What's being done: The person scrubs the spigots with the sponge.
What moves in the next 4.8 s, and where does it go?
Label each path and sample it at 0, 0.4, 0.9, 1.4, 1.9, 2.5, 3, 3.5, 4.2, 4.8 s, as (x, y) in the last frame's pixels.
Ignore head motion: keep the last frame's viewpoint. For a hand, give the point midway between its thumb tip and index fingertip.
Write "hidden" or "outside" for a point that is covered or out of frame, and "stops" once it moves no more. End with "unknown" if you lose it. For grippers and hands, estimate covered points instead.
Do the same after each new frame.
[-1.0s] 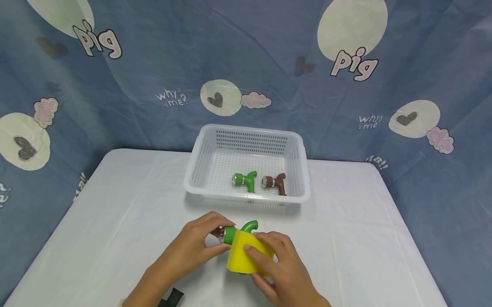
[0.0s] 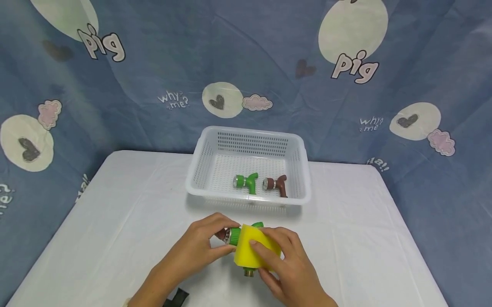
green spigot: (237, 236) (245, 237) (246, 234) (244, 229) (247, 233) (245, 227) (240, 229) (242, 225) (243, 225) (249, 214)
yellow sponge: (256, 248) (272, 240) (267, 241) (270, 243) (267, 240) (269, 239) (266, 237) (266, 234) (272, 233) (252, 242)
left hand: (231, 238) (230, 237) (231, 235) (227, 230) (229, 231) (227, 227) (226, 231) (226, 232) (224, 234) (232, 233)
right hand: (247, 253) (264, 243) (260, 245) (264, 246) (262, 247) (264, 245) (262, 241) (262, 240) (263, 237) (246, 247)

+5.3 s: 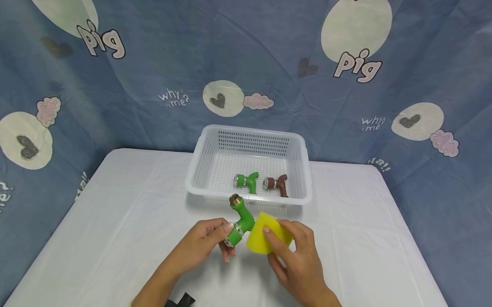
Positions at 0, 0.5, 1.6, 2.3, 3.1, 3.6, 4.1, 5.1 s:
green spigot: (244, 223) (243, 219) (243, 223) (244, 225) (242, 233) (240, 227) (246, 231) (246, 229)
yellow sponge: (268, 235) (258, 242) (262, 240) (267, 237) (277, 226) (257, 244) (276, 230) (276, 230)
left hand: (228, 233) (229, 231) (230, 236) (237, 234) (234, 244) (239, 239) stops
right hand: (261, 240) (252, 246) (258, 243) (262, 242) (270, 231) (252, 249) (269, 233) (270, 234)

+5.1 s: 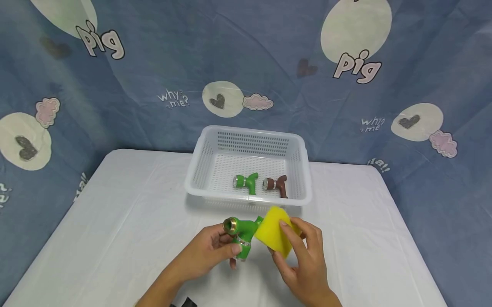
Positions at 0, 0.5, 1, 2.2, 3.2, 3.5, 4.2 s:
yellow sponge: (276, 231) (273, 235) (264, 239) (272, 236) (278, 231) (274, 237) (278, 230)
right hand: (270, 235) (268, 239) (259, 244) (265, 240) (271, 236) (268, 241) (272, 234)

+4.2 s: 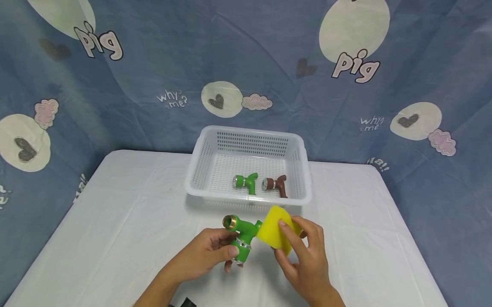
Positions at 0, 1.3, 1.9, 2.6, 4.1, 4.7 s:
green spigot: (247, 232) (245, 233) (243, 232) (245, 231) (250, 243) (242, 239)
yellow sponge: (278, 229) (272, 232) (282, 224) (278, 225) (277, 232) (261, 247)
right hand: (272, 233) (267, 237) (275, 229) (272, 229) (267, 236) (252, 251)

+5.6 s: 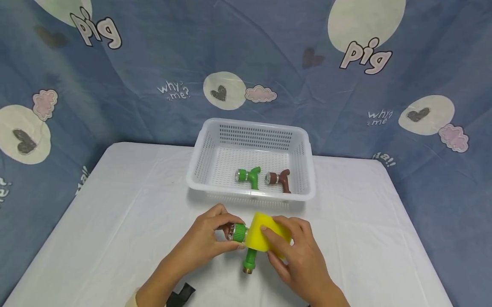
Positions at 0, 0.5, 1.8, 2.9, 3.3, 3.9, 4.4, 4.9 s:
green spigot: (246, 236) (254, 234) (249, 236) (245, 235) (246, 234) (246, 227) (253, 233) (256, 232)
yellow sponge: (268, 235) (281, 226) (269, 250) (263, 267) (270, 267) (267, 262) (280, 242) (277, 245)
left hand: (237, 235) (239, 234) (236, 237) (234, 239) (233, 236) (231, 224) (233, 227) (236, 227)
right hand: (258, 238) (270, 231) (262, 255) (254, 262) (264, 256) (262, 252) (276, 234) (271, 233)

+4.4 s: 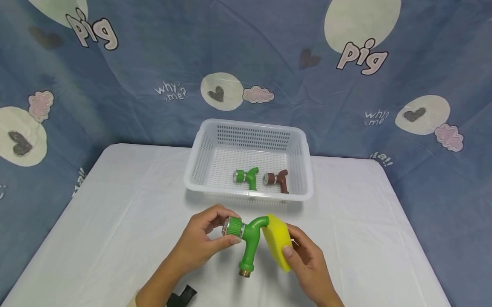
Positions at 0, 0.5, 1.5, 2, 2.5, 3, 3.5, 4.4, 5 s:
green spigot: (251, 234) (254, 232) (249, 227) (234, 197) (227, 158) (228, 168) (229, 175) stops
yellow sponge: (278, 242) (275, 245) (269, 257) (269, 270) (270, 272) (272, 269) (275, 269) (309, 263) (338, 261)
left hand: (231, 228) (234, 228) (229, 223) (216, 193) (210, 154) (216, 166) (214, 171) (210, 171) (191, 214)
right hand: (274, 234) (269, 233) (261, 247) (263, 258) (264, 260) (265, 257) (268, 257) (301, 251) (331, 262)

